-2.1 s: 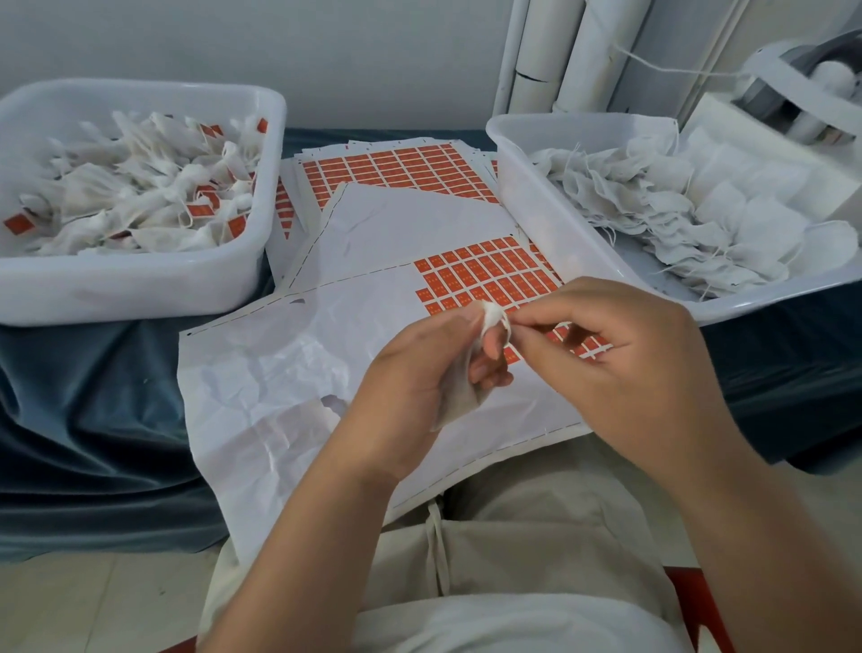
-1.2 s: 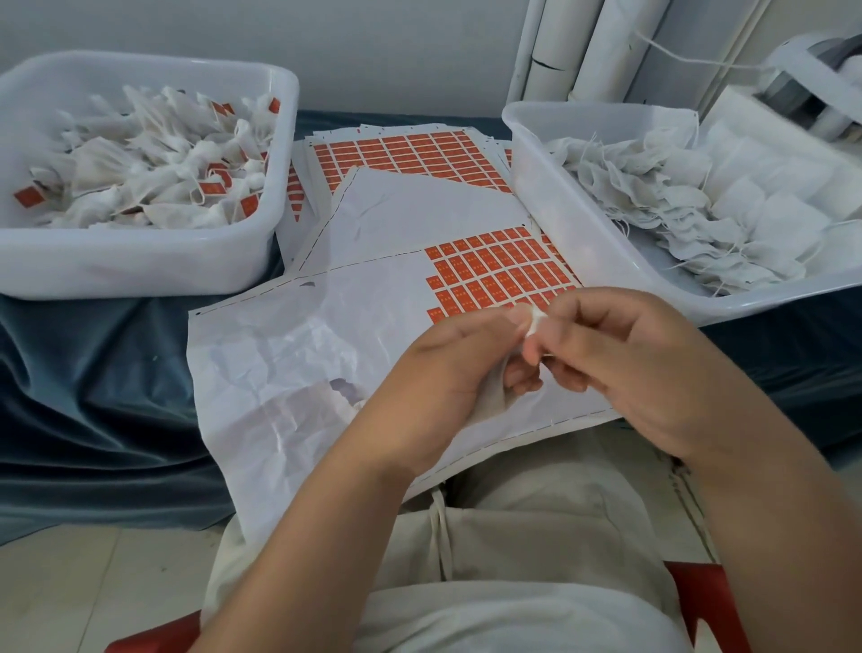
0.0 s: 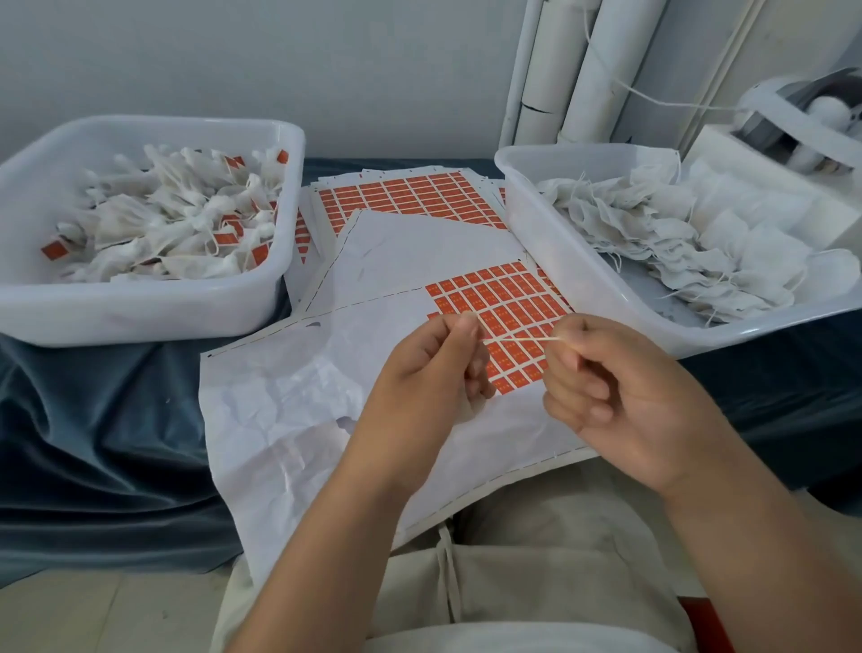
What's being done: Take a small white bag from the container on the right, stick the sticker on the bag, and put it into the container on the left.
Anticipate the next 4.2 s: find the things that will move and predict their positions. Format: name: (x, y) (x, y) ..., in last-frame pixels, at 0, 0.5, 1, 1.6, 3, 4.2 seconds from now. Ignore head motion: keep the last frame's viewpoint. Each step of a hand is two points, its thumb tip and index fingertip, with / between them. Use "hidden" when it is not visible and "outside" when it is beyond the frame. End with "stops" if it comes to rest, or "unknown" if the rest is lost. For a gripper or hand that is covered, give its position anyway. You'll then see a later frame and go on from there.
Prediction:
small white drawstring bag: (467, 401) (474, 341) (590, 468) (579, 484) (508, 523) hidden
small orange sticker: hidden hidden hidden hidden (538, 350) (548, 377)
left hand: (473, 315)/(488, 364) (485, 335)/(503, 374) (521, 402)/(502, 380) (508, 383)/(492, 373) (511, 337)/(529, 351) (524, 349)/(536, 362)
right hand: (559, 343)/(582, 375) (555, 315)/(570, 331) (553, 375)/(583, 384) (528, 414)/(547, 417) (583, 382)/(583, 419) (561, 344)/(572, 374)

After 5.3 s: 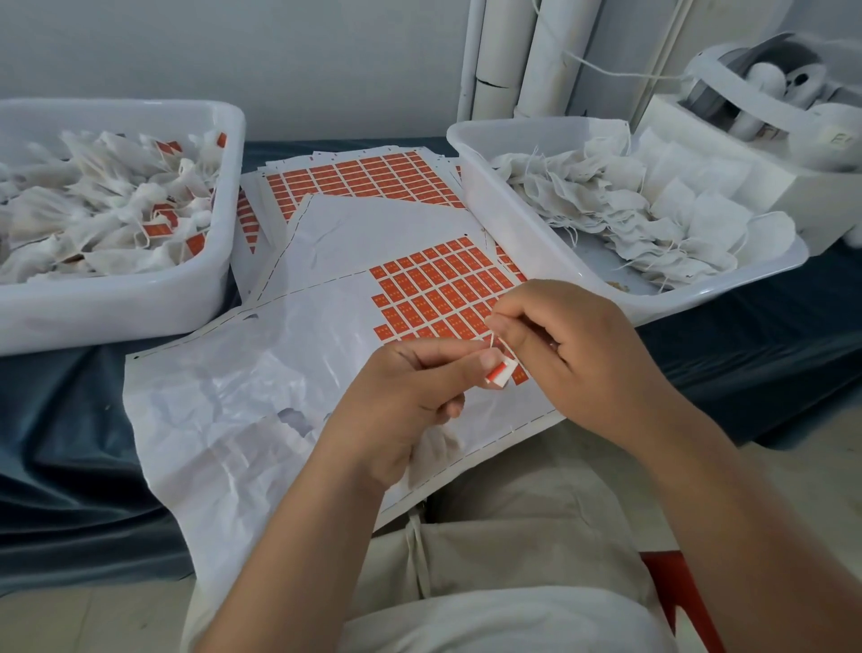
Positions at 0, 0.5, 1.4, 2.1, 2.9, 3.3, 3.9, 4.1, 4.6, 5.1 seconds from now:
small white drawstring bag: (431, 455) (439, 440) (226, 248) (256, 195) hidden hidden hidden hidden hidden hidden
small white drawstring bag: hidden hidden hidden hidden hidden (675, 205) (490, 293) (444, 350) (432, 356) (451, 349)
small orange sticker: (500, 370) (466, 353) (259, 137) hidden hidden hidden hidden hidden hidden hidden
left hand: (491, 357)/(502, 360) (460, 327)/(475, 344) (262, 132)/(260, 133) (202, 115)/(231, 152) (437, 316)/(448, 345) (440, 317)/(452, 349) (484, 313)/(413, 230) (506, 338)/(491, 297) (479, 337)/(480, 354) (454, 332)/(477, 381)
right hand: (496, 314)/(504, 334) (463, 329)/(474, 355) (467, 319)/(429, 362) (720, 151)/(677, 173) (671, 242)/(671, 247) (723, 158)/(699, 146) (523, 204)/(493, 166) (470, 286)/(437, 257) (508, 346)/(521, 371) (528, 285)/(562, 309)

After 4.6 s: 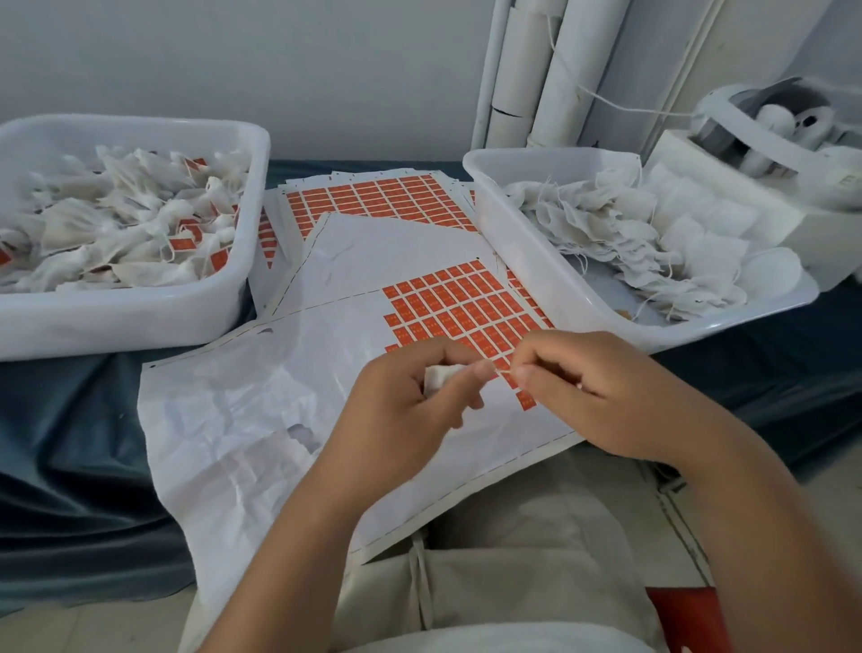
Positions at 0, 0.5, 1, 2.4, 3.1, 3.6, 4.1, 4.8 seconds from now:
small white drawstring bag: (444, 380) (464, 375) (461, 425) (495, 440) (433, 452) (421, 447) (420, 451) (424, 435)
left hand: (492, 364)/(492, 380) (468, 358)/(489, 408) (499, 396)/(508, 420) (518, 440)/(476, 471) (471, 376)/(499, 426) (466, 368)/(469, 425) (467, 377)/(464, 429) (458, 357)/(465, 411)
right hand: (519, 373)/(532, 398) (542, 316)/(575, 341) (557, 300)/(539, 324) (482, 405)/(492, 405) (486, 388)/(476, 409) (491, 384)/(480, 395) (488, 395)/(479, 417) (489, 360)/(488, 366)

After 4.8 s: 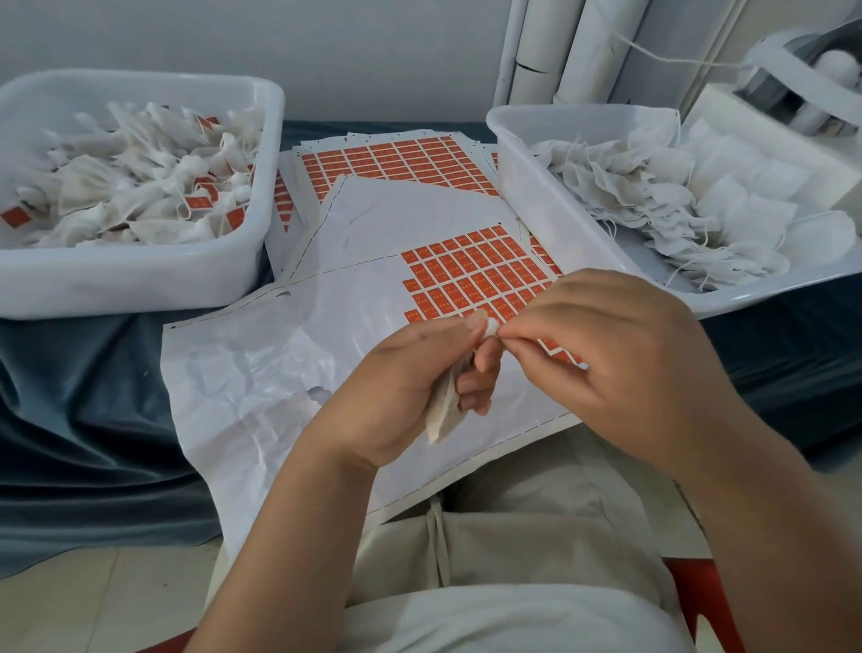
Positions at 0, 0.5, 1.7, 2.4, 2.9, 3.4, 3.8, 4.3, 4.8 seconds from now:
small white drawstring bag: (448, 397) (492, 405) (473, 377) (557, 365) (587, 461) (590, 457) stops
crumpled sheet of orange stickers: (364, 358) (364, 358) (364, 358) (364, 358) (364, 375) (357, 369) (358, 375) (381, 368) (375, 368)
left hand: (485, 318)/(493, 372) (508, 322)/(525, 364) (488, 296)/(502, 343) (442, 320)/(442, 309) (517, 365)/(495, 344) (503, 347)/(499, 346) (487, 339)/(486, 364) (499, 338)/(486, 353) (502, 353)/(496, 361)
right hand: (518, 321)/(515, 329) (541, 347)/(540, 361) (550, 327)/(549, 323) (605, 288)/(606, 295) (499, 351)/(549, 407) (501, 344)/(543, 405) (504, 347)/(541, 411) (506, 353)/(543, 416) (502, 357)/(544, 415)

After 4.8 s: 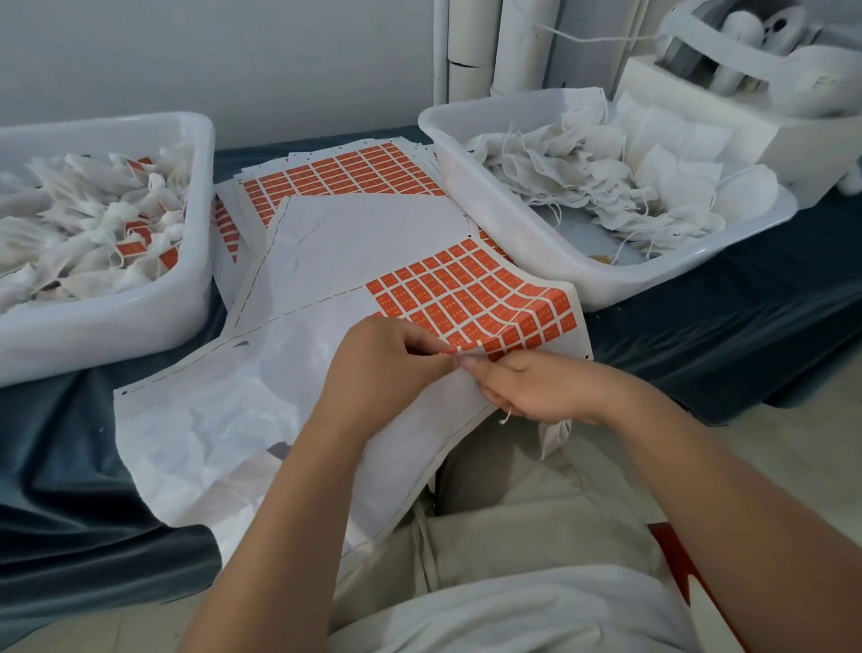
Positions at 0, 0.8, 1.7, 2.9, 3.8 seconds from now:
small white drawstring bag: (554, 436) (508, 457) (433, 413) (421, 431) (406, 435)
small orange sticker: (465, 354) (369, 263) (433, 312) (451, 326) (462, 334)
crumpled sheet of orange stickers: (331, 388) (308, 392) stops
left hand: (459, 352)/(454, 361) (348, 256)/(367, 255) (421, 303)/(457, 326) (422, 280)/(460, 305) (447, 309)/(468, 322)
right hand: (460, 356)/(509, 406) (474, 358)/(500, 369) (432, 315)/(427, 281) (457, 301)/(458, 281) (466, 295)/(466, 275)

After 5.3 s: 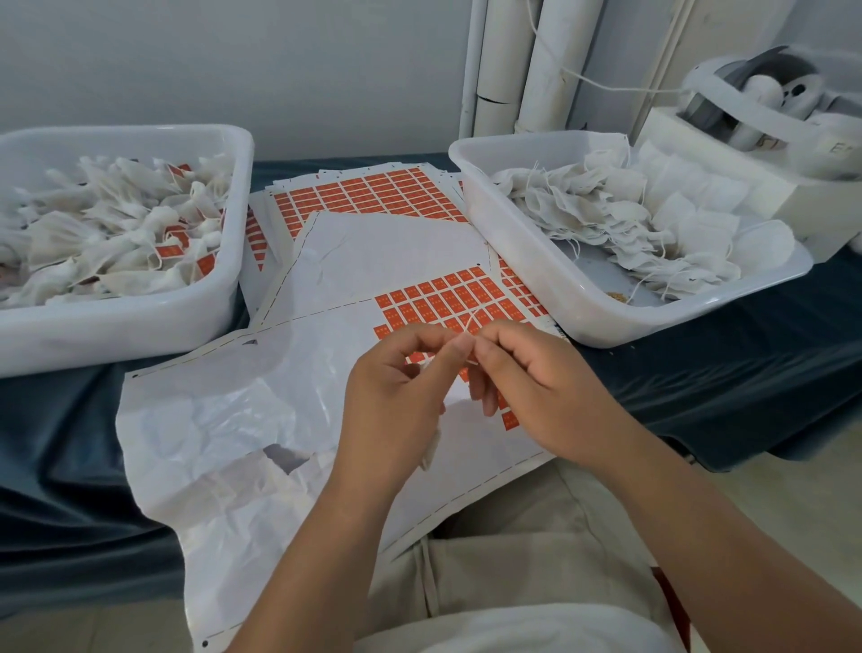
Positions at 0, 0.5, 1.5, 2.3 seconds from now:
small white drawstring bag: (430, 451) (437, 439) (411, 429) hidden
small orange sticker: (473, 353) (470, 348) (429, 330) hidden
left hand: (459, 329)/(474, 337) (451, 327)/(475, 341) (416, 313)/(433, 326) (189, 139)/(188, 156)
right hand: (478, 341)/(475, 378) (476, 339)/(474, 377) (471, 359)/(462, 393) (445, 408)/(455, 419)

